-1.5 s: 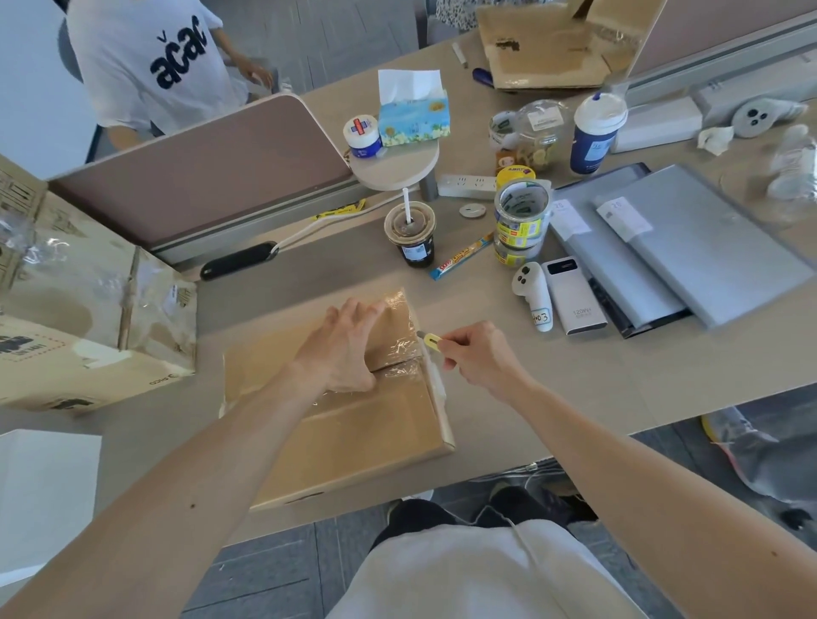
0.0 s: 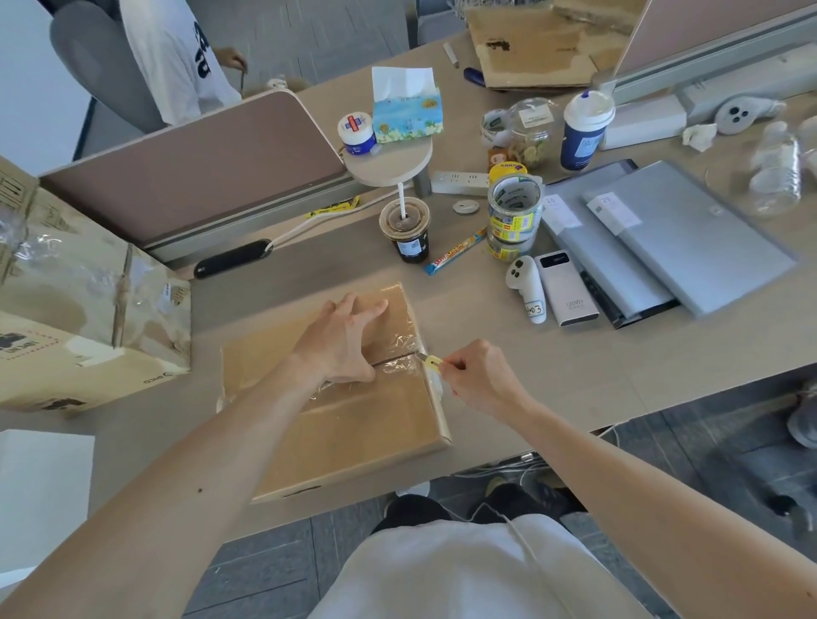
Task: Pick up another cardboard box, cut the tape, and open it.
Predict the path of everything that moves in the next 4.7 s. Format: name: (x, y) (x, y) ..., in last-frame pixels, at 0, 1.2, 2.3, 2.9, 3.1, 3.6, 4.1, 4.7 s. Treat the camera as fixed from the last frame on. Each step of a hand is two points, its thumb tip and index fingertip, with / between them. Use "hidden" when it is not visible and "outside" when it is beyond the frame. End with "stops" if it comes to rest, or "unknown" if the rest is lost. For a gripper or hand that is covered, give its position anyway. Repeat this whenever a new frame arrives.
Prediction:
yellow utility knife: (437, 364) (434, 365) (384, 362) (202, 396) (180, 419) (200, 418) (194, 428) (200, 438)
left hand: (364, 372)/(384, 297) (364, 376)/(383, 300) (357, 359)/(357, 354) (197, 385)/(209, 393) (184, 405)/(182, 419) (197, 417)/(201, 441) (199, 428)/(171, 452) (197, 439)/(196, 467)
right hand: (454, 369)/(468, 389) (447, 369)/(459, 385) (385, 359)/(382, 379) (209, 386)/(200, 411) (224, 433)/(243, 398) (252, 506)/(245, 413) stops

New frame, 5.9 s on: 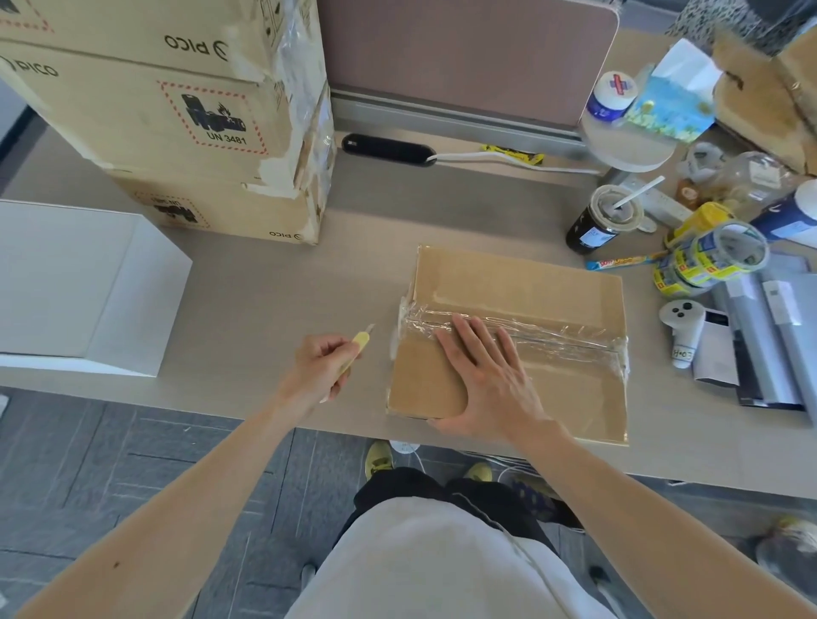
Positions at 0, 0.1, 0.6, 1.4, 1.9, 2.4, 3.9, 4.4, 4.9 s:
brown cardboard box: (513, 343) (513, 343) (513, 343) (513, 343) (513, 343) (513, 343) (513, 343) (515, 315) (523, 316)
yellow utility knife: (351, 352) (343, 353) (375, 319) (400, 304) (382, 311) (349, 344) (341, 391) stops
left hand: (353, 348)/(357, 365) (346, 351)/(349, 364) (380, 304)/(385, 321) (336, 262)/(370, 294) (359, 283)/(357, 299) (346, 355)/(346, 340) (481, 298)/(477, 242) (486, 284)/(487, 225) (488, 283)/(485, 225)
right hand: (423, 418)/(440, 329) (423, 418)/(440, 328) (405, 330)/(404, 328) (394, 311)/(391, 312) (373, 315)/(378, 325) (403, 343)/(401, 337) (498, 414)/(515, 328) (503, 350)/(521, 302) (565, 336)/(593, 351)

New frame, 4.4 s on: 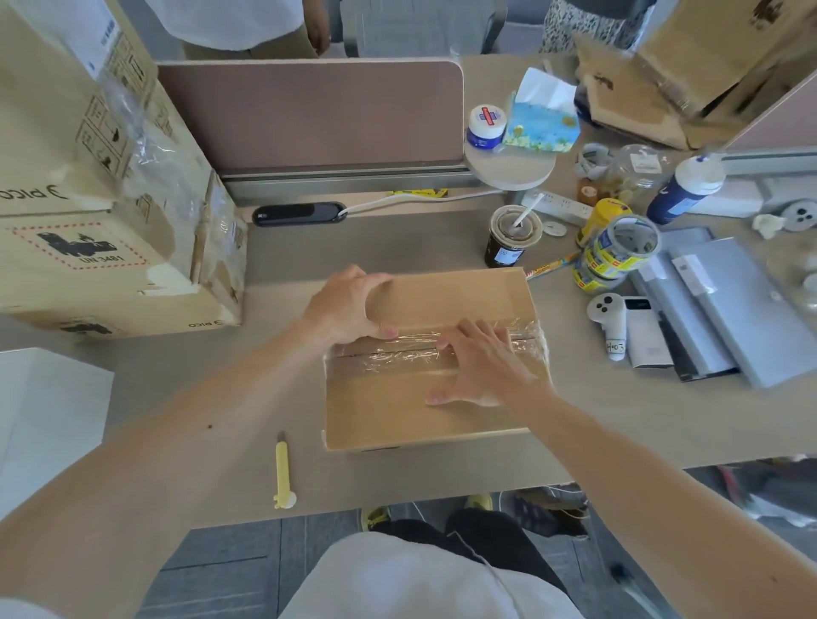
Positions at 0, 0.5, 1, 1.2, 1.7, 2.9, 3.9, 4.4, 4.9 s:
brown cardboard box: (434, 359) (432, 364) (434, 388) (434, 384) (435, 366) stops
white box: hidden (457, 380) (457, 380) (457, 380) (457, 380) (457, 380) (457, 380) (458, 363) (454, 358)
left hand: (399, 335)/(390, 276) (400, 334)/(389, 276) (413, 354)/(395, 286) (414, 338)/(395, 285) (379, 243)/(381, 206) (359, 306)/(378, 275) (338, 354)/(338, 324) (392, 378)/(357, 348) (413, 367)/(369, 330)
right hand: (424, 399)/(437, 344) (459, 384)/(487, 394) (481, 415)/(500, 370) (475, 409)/(497, 362) (472, 407)/(496, 357) (536, 363)/(521, 339) (548, 365)/(542, 335) (508, 378)/(513, 340) (479, 370)/(498, 320)

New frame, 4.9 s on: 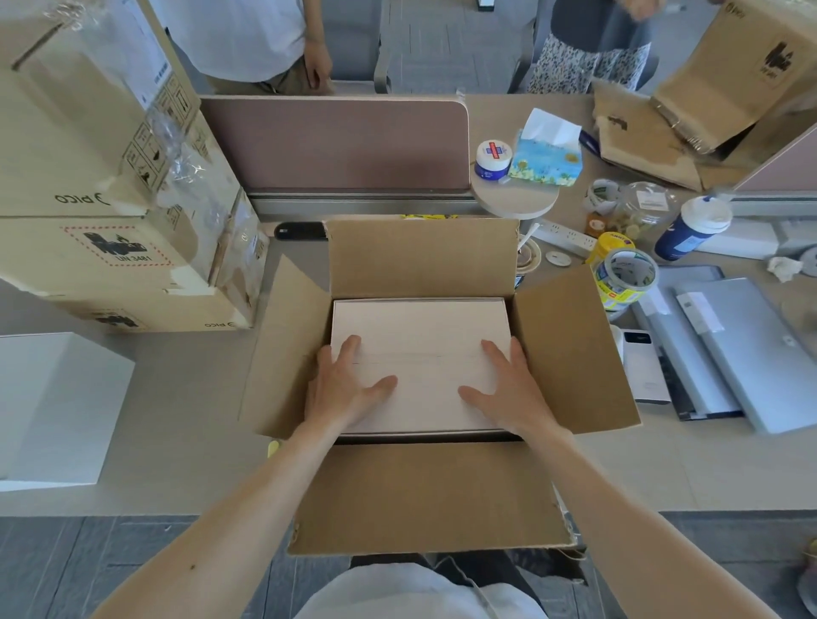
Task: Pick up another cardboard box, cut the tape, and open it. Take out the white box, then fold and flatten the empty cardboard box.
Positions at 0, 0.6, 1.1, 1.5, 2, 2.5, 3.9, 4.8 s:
brown cardboard box: (424, 383) (424, 383) (436, 367) (440, 361) (443, 369) stops
white box: (423, 365) (427, 365) (441, 342) (454, 335) (477, 347) (488, 319) outside outside
left hand: (397, 376)/(361, 339) (411, 380)/(370, 333) (417, 343)/(375, 293) (425, 339)/(382, 293) (445, 347)/(407, 297) (432, 313)/(376, 263) outside outside
right hand: (461, 386)/(485, 339) (454, 391)/(483, 338) (469, 372)/(503, 319) (476, 365)/(514, 312) (507, 354)/(542, 301) (488, 327)/(518, 274) outside outside

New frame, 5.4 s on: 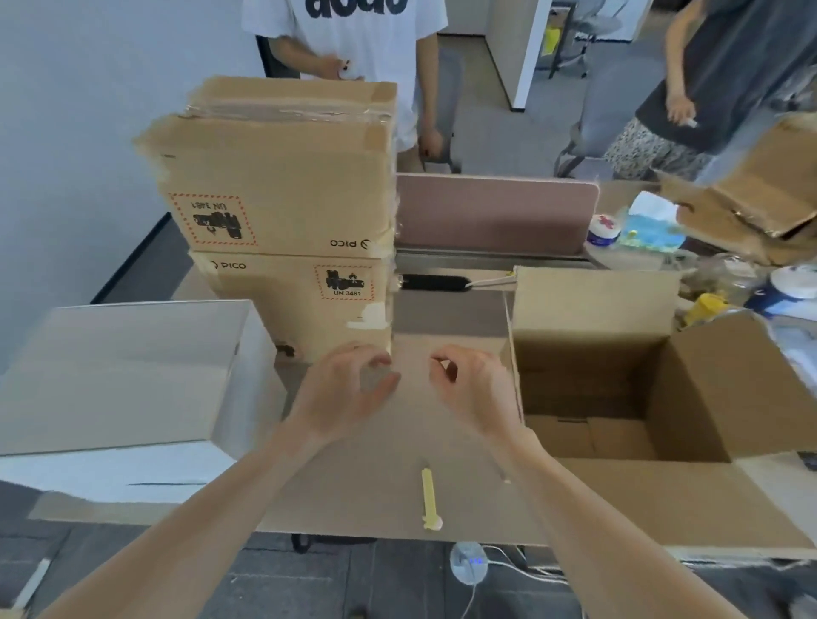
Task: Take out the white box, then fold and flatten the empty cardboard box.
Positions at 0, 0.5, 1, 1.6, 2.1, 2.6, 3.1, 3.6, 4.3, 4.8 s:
brown cardboard box: (625, 408) (604, 414) (605, 416) (587, 414) (580, 392) (577, 395) (588, 407) (582, 410) (585, 386) (585, 381)
left hand: (398, 371)/(388, 366) (563, 386)/(531, 360) (581, 364)/(575, 362) (509, 428)/(552, 408) (569, 424)/(546, 396) (556, 337)/(512, 302) (551, 426)/(559, 366) (573, 457)/(534, 372) (553, 336)/(517, 347) (573, 377)/(520, 339)
right hand: (436, 362)/(431, 370) (728, 401)/(722, 382) (762, 377)/(765, 362) (762, 461)/(703, 417) (715, 439)/(710, 410) (702, 435)/(698, 424) (710, 429)/(697, 440) (693, 478)/(691, 420) (705, 383)/(694, 351) (680, 339)/(667, 331)

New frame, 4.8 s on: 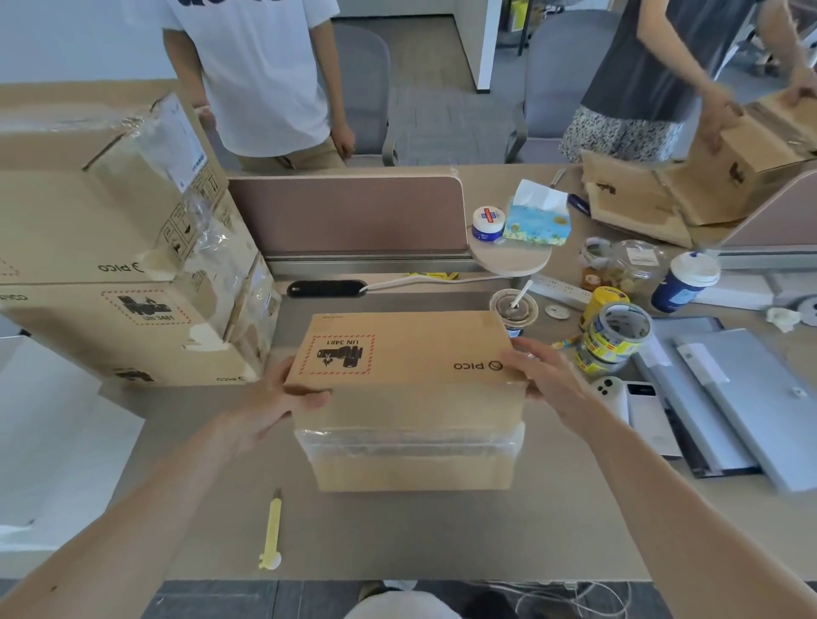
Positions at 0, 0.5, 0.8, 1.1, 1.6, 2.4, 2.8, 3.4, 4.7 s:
brown cardboard box: (408, 401) (413, 410) (415, 425) (417, 418) (410, 381) (417, 425) (423, 442) stops
yellow utility knife: (273, 531) (273, 531) (273, 531) (273, 531) (273, 531) (273, 531) (273, 531) (269, 530) (349, 425)
left hand: (336, 410)/(326, 360) (340, 340)/(336, 349) (339, 346)/(324, 370) (334, 342)/(329, 361) (341, 348)/(327, 346) (345, 393)/(330, 393) (289, 462)/(280, 476) (282, 512)/(269, 517) (314, 448)/(317, 414)
right hand: (496, 352)/(493, 341) (494, 348)/(490, 348) (494, 353)/(492, 365) (492, 351)/(494, 366) (493, 357)/(501, 353) (491, 390)/(503, 405) (399, 413)/(395, 400) (371, 446)/(373, 430) (350, 416)/(351, 423)

